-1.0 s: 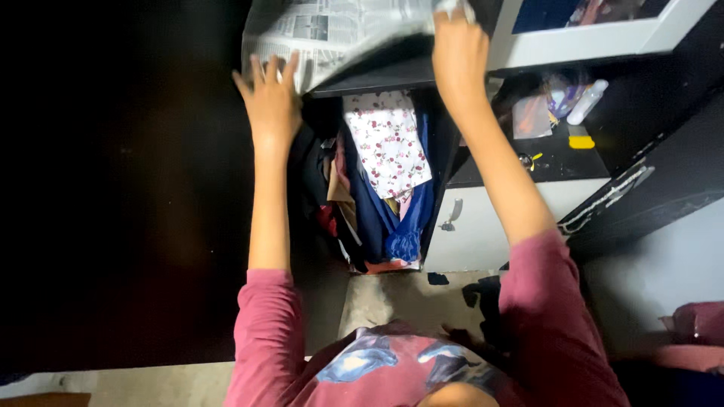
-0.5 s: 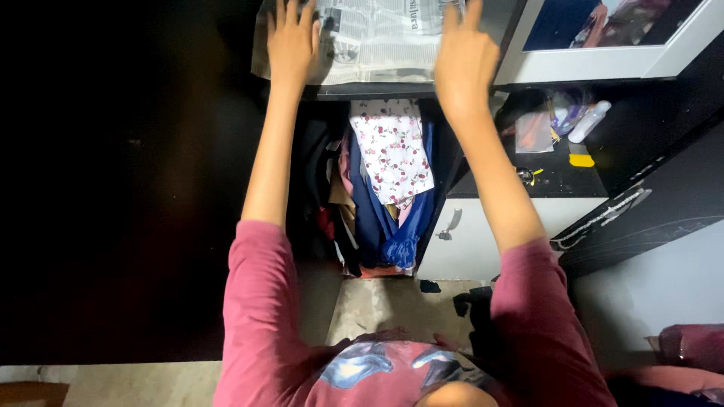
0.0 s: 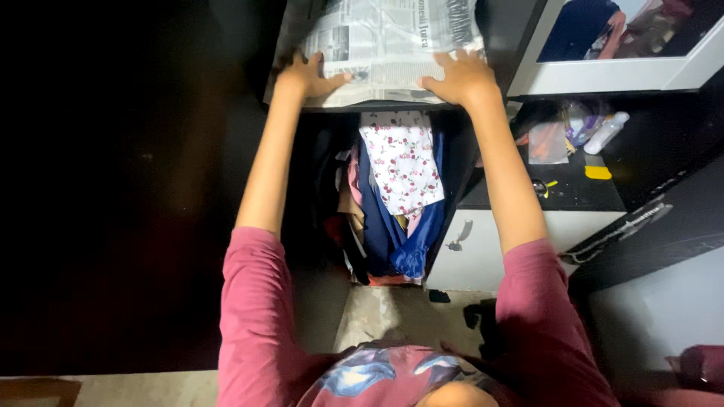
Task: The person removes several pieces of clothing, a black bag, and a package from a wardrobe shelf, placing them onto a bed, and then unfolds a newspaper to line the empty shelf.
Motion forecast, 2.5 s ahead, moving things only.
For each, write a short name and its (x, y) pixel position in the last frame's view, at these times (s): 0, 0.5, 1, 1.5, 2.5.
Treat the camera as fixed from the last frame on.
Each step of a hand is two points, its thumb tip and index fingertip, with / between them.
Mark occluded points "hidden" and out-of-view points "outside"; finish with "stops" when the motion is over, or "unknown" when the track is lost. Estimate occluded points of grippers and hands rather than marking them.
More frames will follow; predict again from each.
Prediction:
newspaper sheet: (382, 45) (379, 46) (392, 44) (377, 18) (376, 22)
left hand: (347, 74)/(315, 46) (351, 74)/(328, 46) (398, 39)/(396, 12) (406, 47)/(395, 29) (401, 33)/(386, 15)
right hand: (421, 77)/(436, 50) (421, 70)/(441, 44) (416, 66)/(414, 30) outside outside

